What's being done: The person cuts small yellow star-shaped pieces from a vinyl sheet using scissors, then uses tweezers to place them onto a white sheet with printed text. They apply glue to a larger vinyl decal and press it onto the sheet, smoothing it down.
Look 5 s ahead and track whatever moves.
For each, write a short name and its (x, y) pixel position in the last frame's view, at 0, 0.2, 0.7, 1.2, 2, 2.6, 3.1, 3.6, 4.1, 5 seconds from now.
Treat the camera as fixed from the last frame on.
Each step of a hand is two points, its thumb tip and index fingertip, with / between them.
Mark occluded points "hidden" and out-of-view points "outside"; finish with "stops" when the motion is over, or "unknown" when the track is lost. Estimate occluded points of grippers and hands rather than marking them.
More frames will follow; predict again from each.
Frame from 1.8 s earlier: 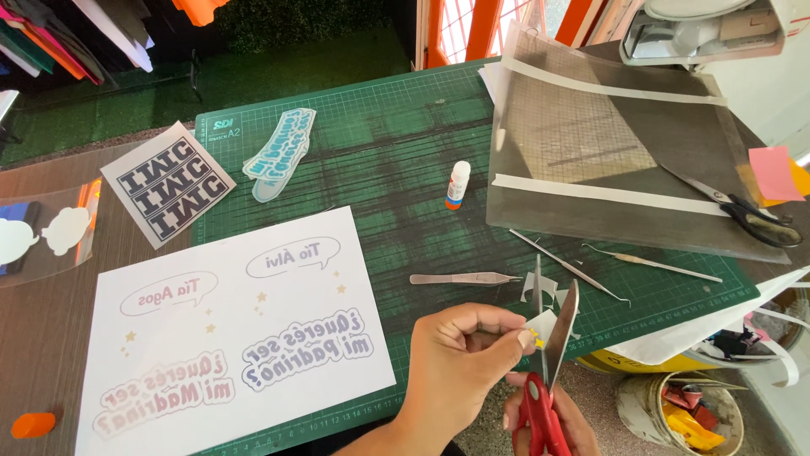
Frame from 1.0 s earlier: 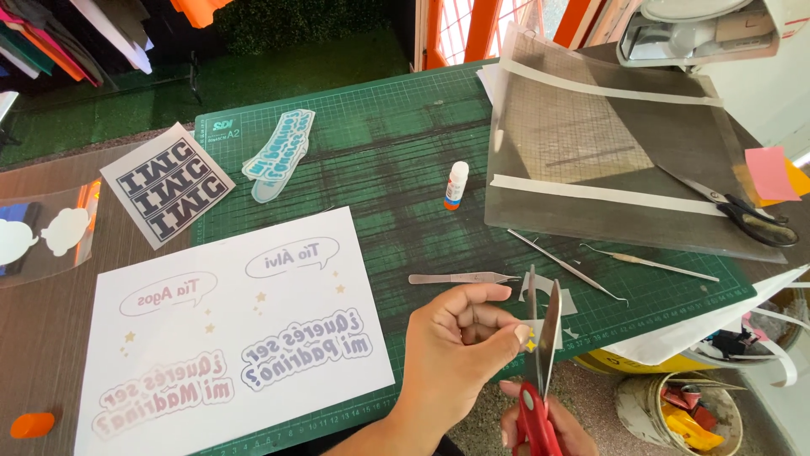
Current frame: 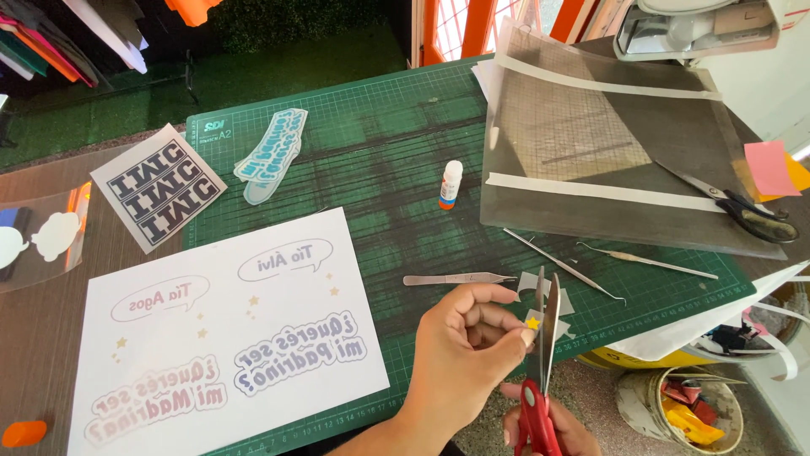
small yellow star vinyl piece: (529, 327) (526, 322) (537, 340) (536, 337) (537, 336) (535, 329) (533, 311) (535, 334) (538, 338) (534, 344)
left hand: (528, 332)/(518, 305) (521, 325)/(507, 294) (534, 345)/(519, 308) (530, 335)/(515, 292) (531, 331)/(512, 286) (528, 316)/(520, 284) (522, 308)/(514, 286) (530, 330)/(506, 305) (535, 335)/(505, 307) (528, 345)/(506, 305)
right hand: (528, 426)/(506, 390) (523, 432)/(505, 389) (540, 440)/(512, 377) (534, 432)/(511, 382) (527, 437)/(513, 386) (543, 426)/(515, 390) (527, 428)/(517, 382) (517, 436)/(508, 381) (521, 432)/(509, 382) (535, 422)/(511, 390)

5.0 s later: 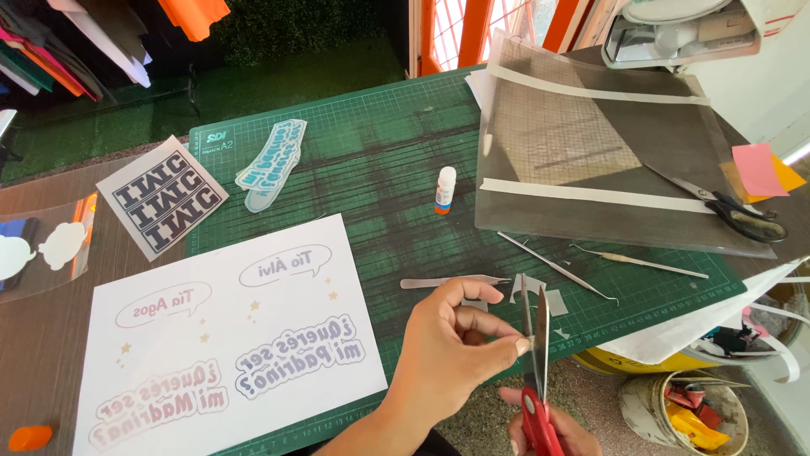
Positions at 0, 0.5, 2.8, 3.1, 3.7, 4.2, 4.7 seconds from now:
red-handled scissors: (534, 394) (533, 395) hidden (472, 322) (539, 313) (587, 326) (600, 347)
small yellow star vinyl piece: (528, 343) (524, 343) (464, 350) (430, 274) (410, 241) stops
left hand: (521, 344)/(501, 306) (518, 342)/(499, 302) (460, 355)/(469, 339) (426, 280)/(430, 265) (404, 245)/(411, 237) (396, 233)/(403, 244) (414, 282)/(421, 290)

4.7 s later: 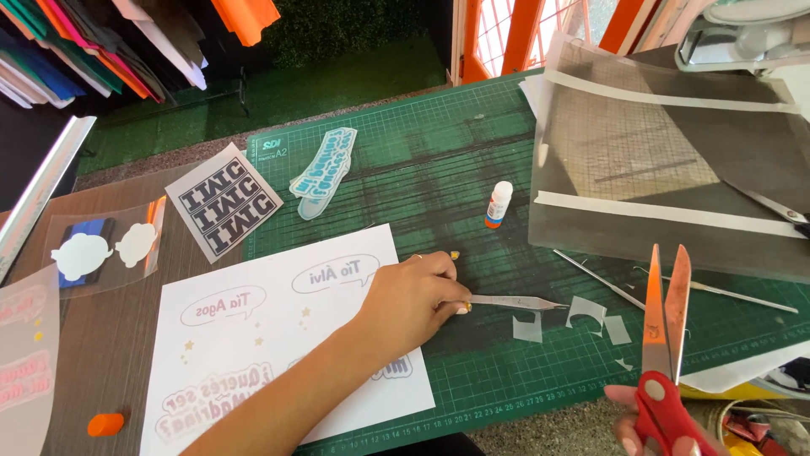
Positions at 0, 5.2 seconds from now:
red-handled scissors: (658, 380) (675, 402)
small yellow star vinyl piece: (466, 307) (519, 387)
left hand: (458, 300)/(465, 308) (519, 387)/(500, 390)
right hand: (681, 434)/(611, 391) outside/(664, 391)

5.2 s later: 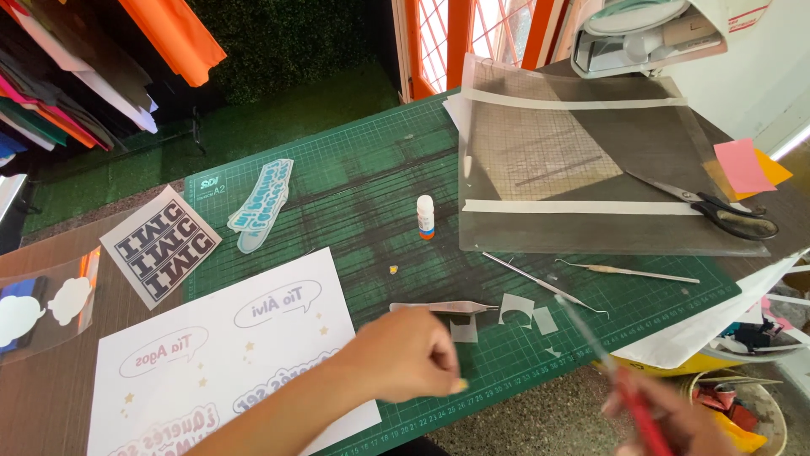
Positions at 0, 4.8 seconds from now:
glue stick: (425, 217) (350, 141)
teal 'Tío Álvi' speech-bubble decal: (257, 232) (312, 217)
small yellow star vinyl piece: (462, 384) (357, 387)
right hand: (623, 444)/(609, 369) (361, 150)/(389, 143)

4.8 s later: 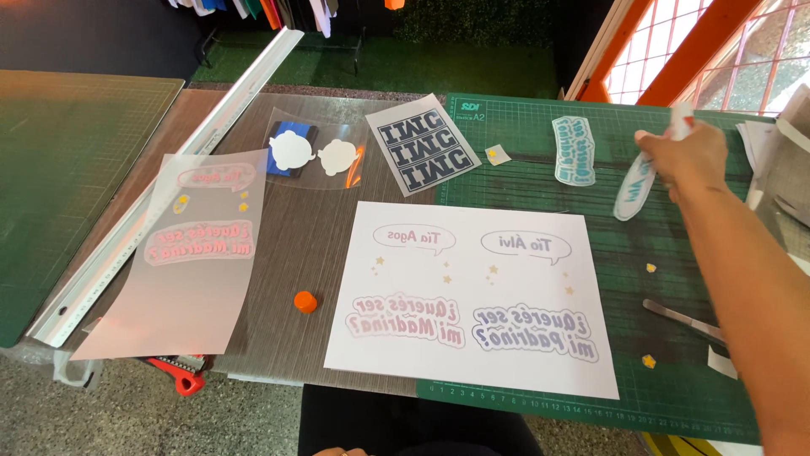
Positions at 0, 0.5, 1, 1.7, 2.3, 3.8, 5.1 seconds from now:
glue stick: (681, 127) (549, 250) (618, 343) outside (622, 419) (522, 344) (509, 316)
teal 'Tío Álvi' speech-bubble decal: (635, 185) (474, 412) (456, 421) (444, 427) (458, 453) (537, 296) (523, 296)
right hand: (633, 137)/(664, 142) (538, 238)/(527, 247) outside/(682, 454) (676, 452)/outside (578, 429)/(595, 423) (524, 380)/(537, 309) (502, 320)/(500, 313)

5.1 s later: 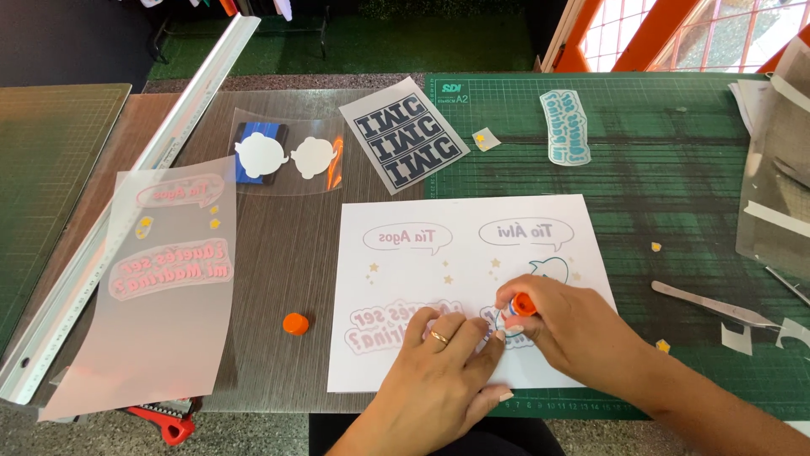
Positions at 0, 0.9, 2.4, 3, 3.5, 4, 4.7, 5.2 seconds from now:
glue stick: (516, 310) (565, 286) (583, 234) (662, 185) (675, 182) stops
teal 'Tío Álvi' speech-bubble decal: (532, 291) (528, 306) (536, 304) (538, 304) (541, 316) (552, 349) (539, 309) (528, 223)
left hand: (511, 391)/(498, 339) (509, 388)/(504, 344) (493, 382)/(504, 344) (500, 381)/(509, 344) (517, 369)/(506, 346) (538, 433)/(515, 394) (481, 314)/(473, 317) (462, 239)/(473, 211)
right hand: (510, 316)/(506, 307) (565, 280)/(548, 287) (568, 238)/(566, 238) (657, 201)/(686, 188) (648, 200)/(673, 189) (673, 283)/(689, 253) (603, 299)/(597, 296) (577, 216)/(577, 211)

